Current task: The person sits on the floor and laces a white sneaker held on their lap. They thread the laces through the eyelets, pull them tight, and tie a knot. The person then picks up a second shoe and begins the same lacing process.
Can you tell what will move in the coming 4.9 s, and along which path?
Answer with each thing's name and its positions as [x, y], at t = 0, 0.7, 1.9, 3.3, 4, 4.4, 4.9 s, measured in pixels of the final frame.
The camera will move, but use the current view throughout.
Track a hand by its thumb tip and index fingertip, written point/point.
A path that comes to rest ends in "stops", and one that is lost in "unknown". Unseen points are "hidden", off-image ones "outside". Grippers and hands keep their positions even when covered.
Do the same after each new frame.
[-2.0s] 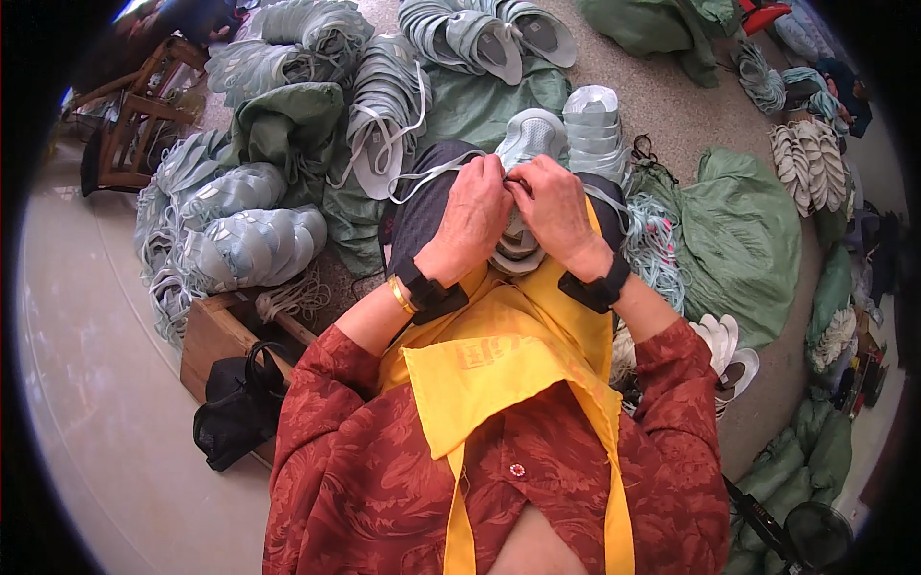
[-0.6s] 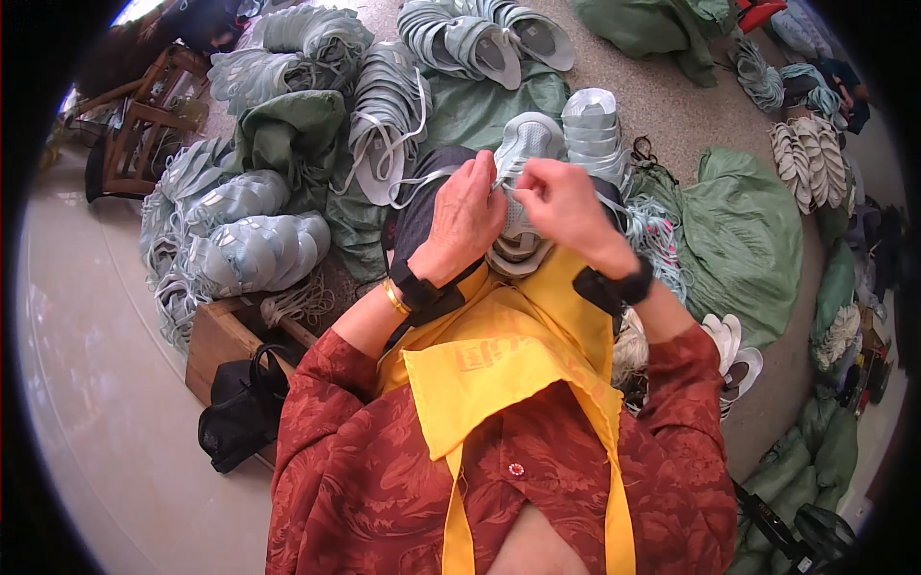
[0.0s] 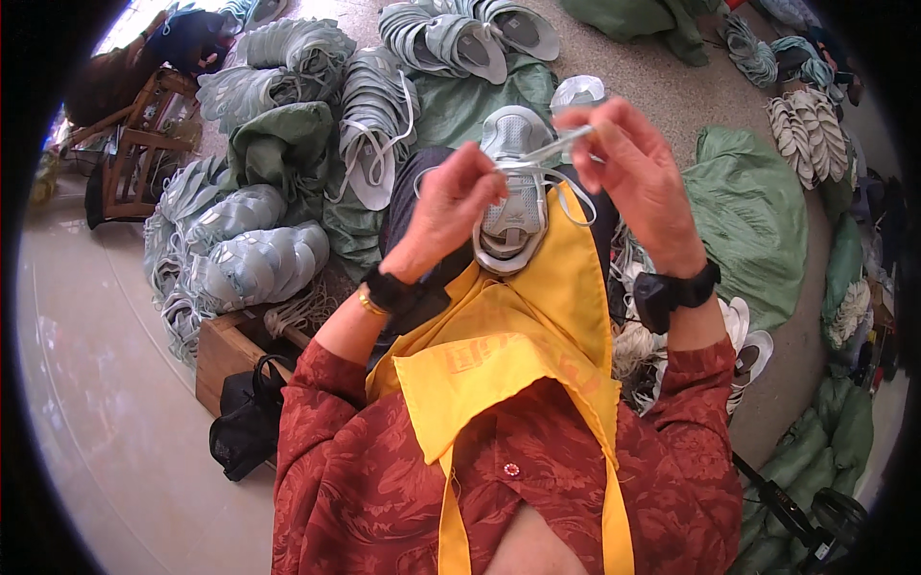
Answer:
pale blue-grey flat shoelace: [530, 162] [510, 182] [509, 178] [512, 189] [511, 180] [511, 177] [511, 190]
left hand: [497, 175]/[492, 179] [385, 156]/[376, 147] [481, 176]/[475, 172] [489, 193]/[482, 178] [493, 197]/[475, 190] [493, 195]/[475, 189] [455, 211]/[442, 206]
right hand: [595, 127]/[586, 143] [643, 219]/[638, 211] [549, 211]/[552, 208] [580, 212]/[584, 204] [536, 176]/[539, 178] [524, 170]/[533, 177] [542, 183]/[549, 184]

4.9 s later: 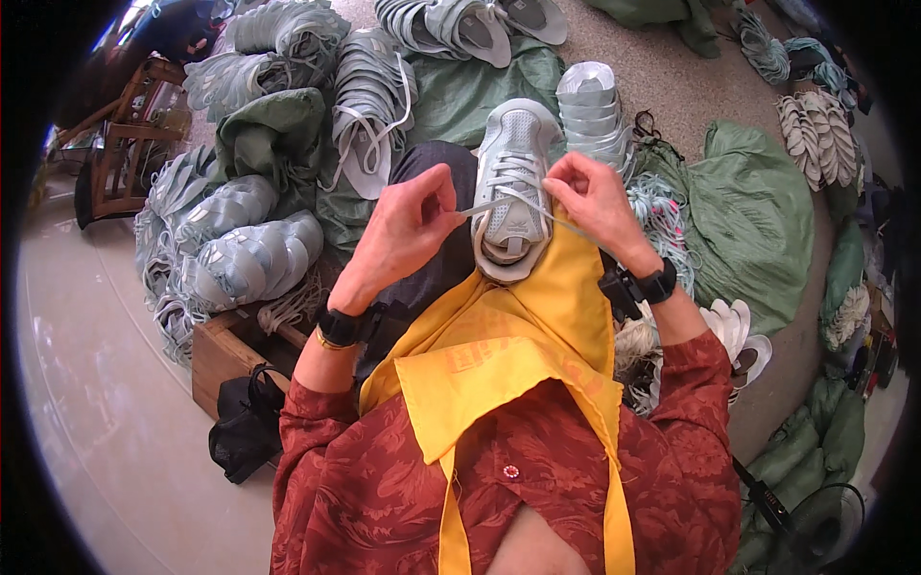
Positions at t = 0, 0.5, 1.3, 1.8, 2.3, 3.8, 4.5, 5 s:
pale blue-grey flat shoelace: [512, 190] [512, 191] [501, 202] [535, 185] [536, 192] [522, 169] [516, 175] [510, 171]
left hand: [452, 214]/[438, 209] [460, 206]/[453, 204] [469, 207]/[463, 205] [460, 180]/[453, 182] [483, 193]/[474, 196] [500, 196]/[497, 189] [500, 194]/[496, 182] [480, 187]/[472, 181]
right hand: [545, 182]/[552, 182] [566, 222]/[569, 223] [519, 207]/[529, 211] [639, 166]/[630, 193] [675, 182]/[669, 218] [543, 193]/[548, 193] [523, 190]/[523, 192] [532, 185]/[537, 182]

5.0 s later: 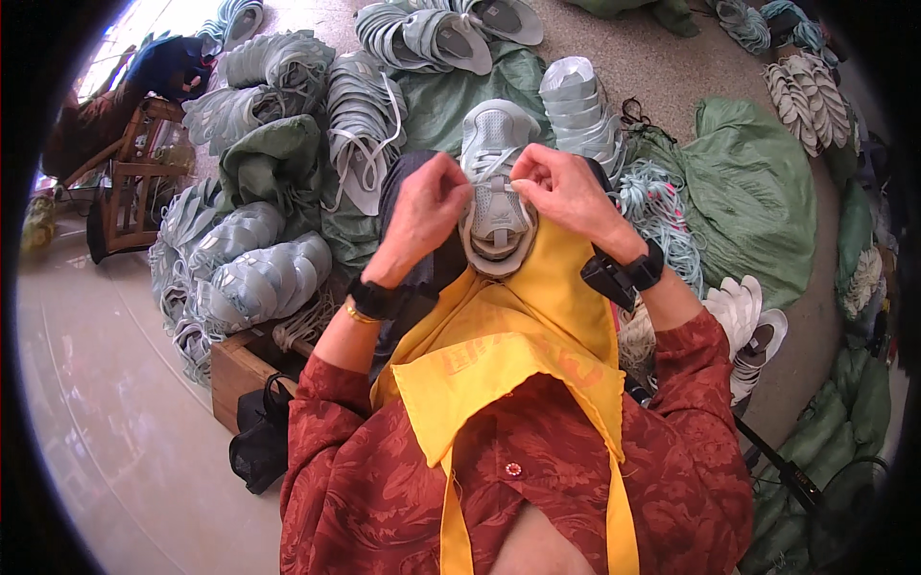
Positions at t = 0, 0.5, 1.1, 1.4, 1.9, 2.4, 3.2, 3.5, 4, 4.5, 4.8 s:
pale blue-grey flat shoelace: [494, 170] [459, 188] [474, 190] [490, 175] [491, 176] [502, 169] [512, 183] [516, 182] [519, 180] [498, 178] [495, 187]
left hand: [467, 189]/[459, 183] [227, 237]/[225, 235] [350, 183]/[342, 181] [468, 195]/[460, 190] [476, 187]/[473, 176] [477, 178]/[475, 164] [492, 187]/[492, 172] [493, 174]/[495, 160] [505, 190]/[499, 184] [474, 187]/[469, 182] [483, 197]/[479, 189]
right hand: [516, 181]/[521, 178] [516, 169]/[515, 165] [506, 177]/[507, 171] [516, 199]/[515, 194] [518, 186]/[514, 180] [536, 184]/[531, 176] [555, 204]/[551, 194] [561, 207]/[554, 197] [544, 190]/[533, 181] [524, 203]/[520, 204] [497, 191]/[493, 195]

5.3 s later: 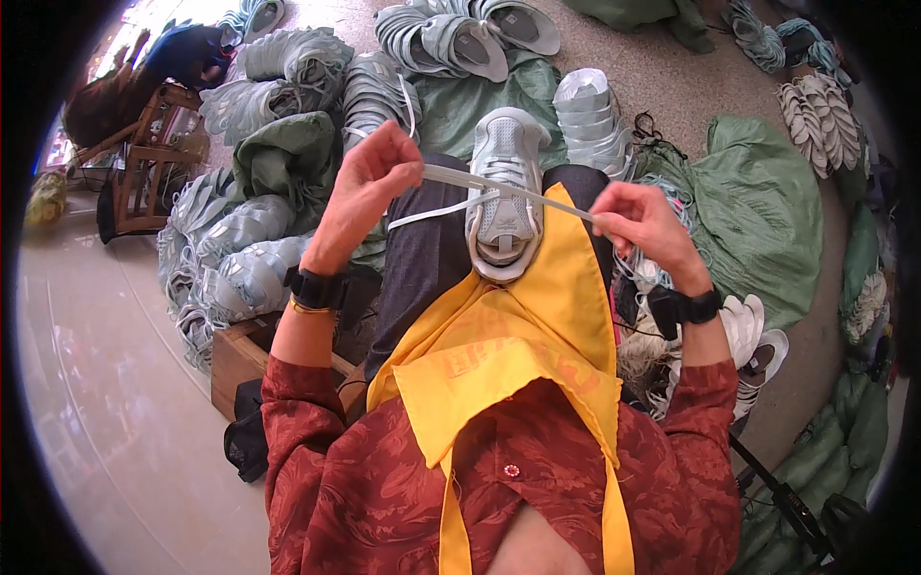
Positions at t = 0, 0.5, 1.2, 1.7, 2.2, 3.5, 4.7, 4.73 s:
left hand: [419, 162]/[415, 161] [409, 161]/[401, 164] [498, 212]/[502, 201] [489, 202]/[482, 196] [491, 195]/[486, 188] [492, 187]/[492, 185] [460, 196]/[461, 181] [458, 196]/[459, 182]
right hand: [596, 219]/[593, 219] [638, 254]/[636, 254] [511, 212]/[516, 201] [522, 250]/[524, 217] [524, 235]/[523, 226] [524, 188]/[528, 183] [563, 191]/[560, 192] [558, 191]/[556, 192]

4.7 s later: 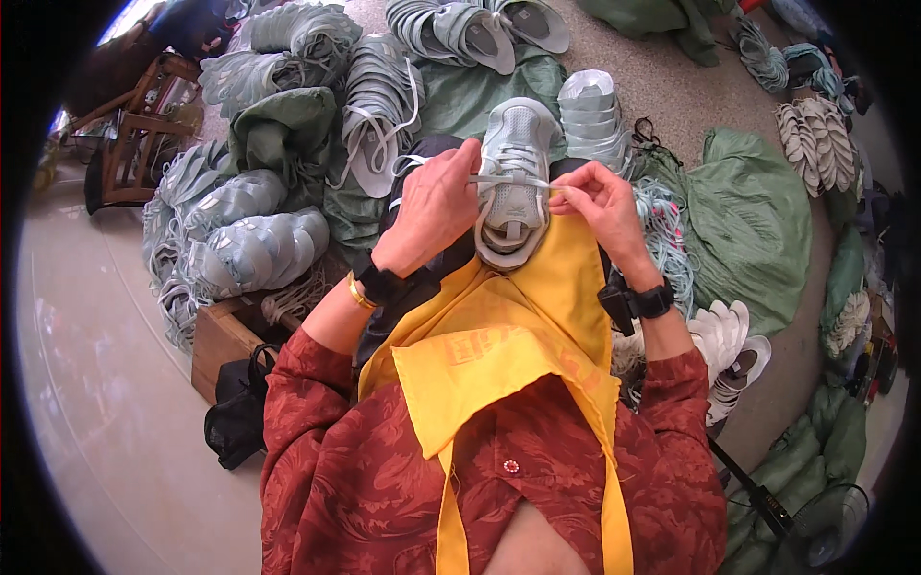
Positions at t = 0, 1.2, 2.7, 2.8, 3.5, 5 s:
left hand: [467, 180]/[469, 166] [477, 191]/[478, 178] [280, 186]/[274, 184] [271, 188]/[265, 186] [217, 187]/[212, 187] [455, 201]/[446, 203]
right hand: [567, 184]/[564, 184] [720, 242]/[724, 238] [715, 263]/[715, 257] [717, 266]/[717, 260] [711, 264]/[710, 263] [555, 186]/[554, 180]

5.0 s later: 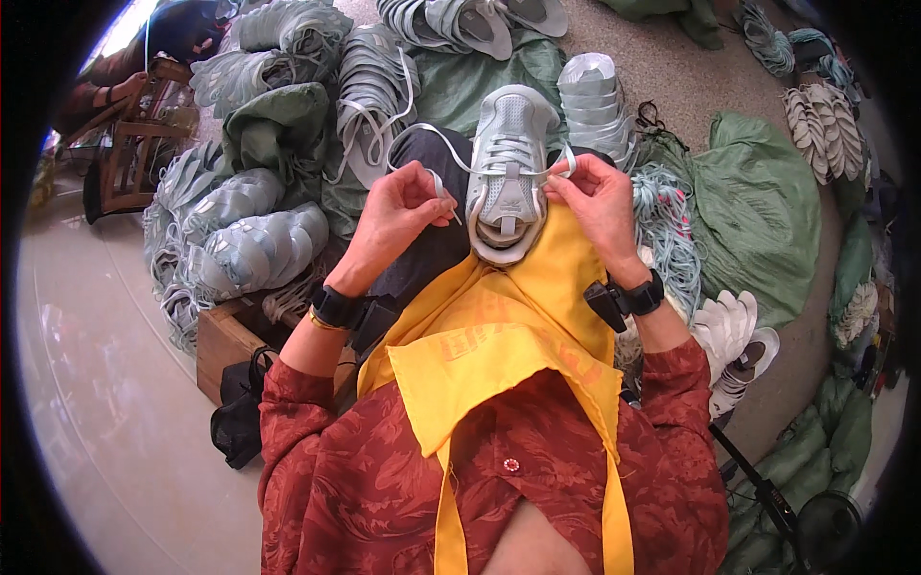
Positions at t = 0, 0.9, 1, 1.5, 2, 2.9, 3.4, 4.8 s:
pale blue-grey flat shoelace: [508, 164] [505, 162] [505, 162] [507, 162] [507, 162] [509, 160] [509, 161] [494, 151]
left hand: [448, 196]/[438, 198] [457, 166]/[445, 170] [459, 163]/[447, 166] [461, 168]/[451, 166] [464, 174]/[451, 172] [466, 174]/[447, 171] [480, 185]/[467, 175] [474, 173]/[466, 164]
right hand: [553, 177]/[552, 170] [546, 184]/[549, 174] [547, 184]/[550, 174] [549, 184]/[551, 175] [550, 183]/[550, 173] [551, 196]/[571, 184] [550, 191]/[550, 177] [512, 186]/[521, 177]

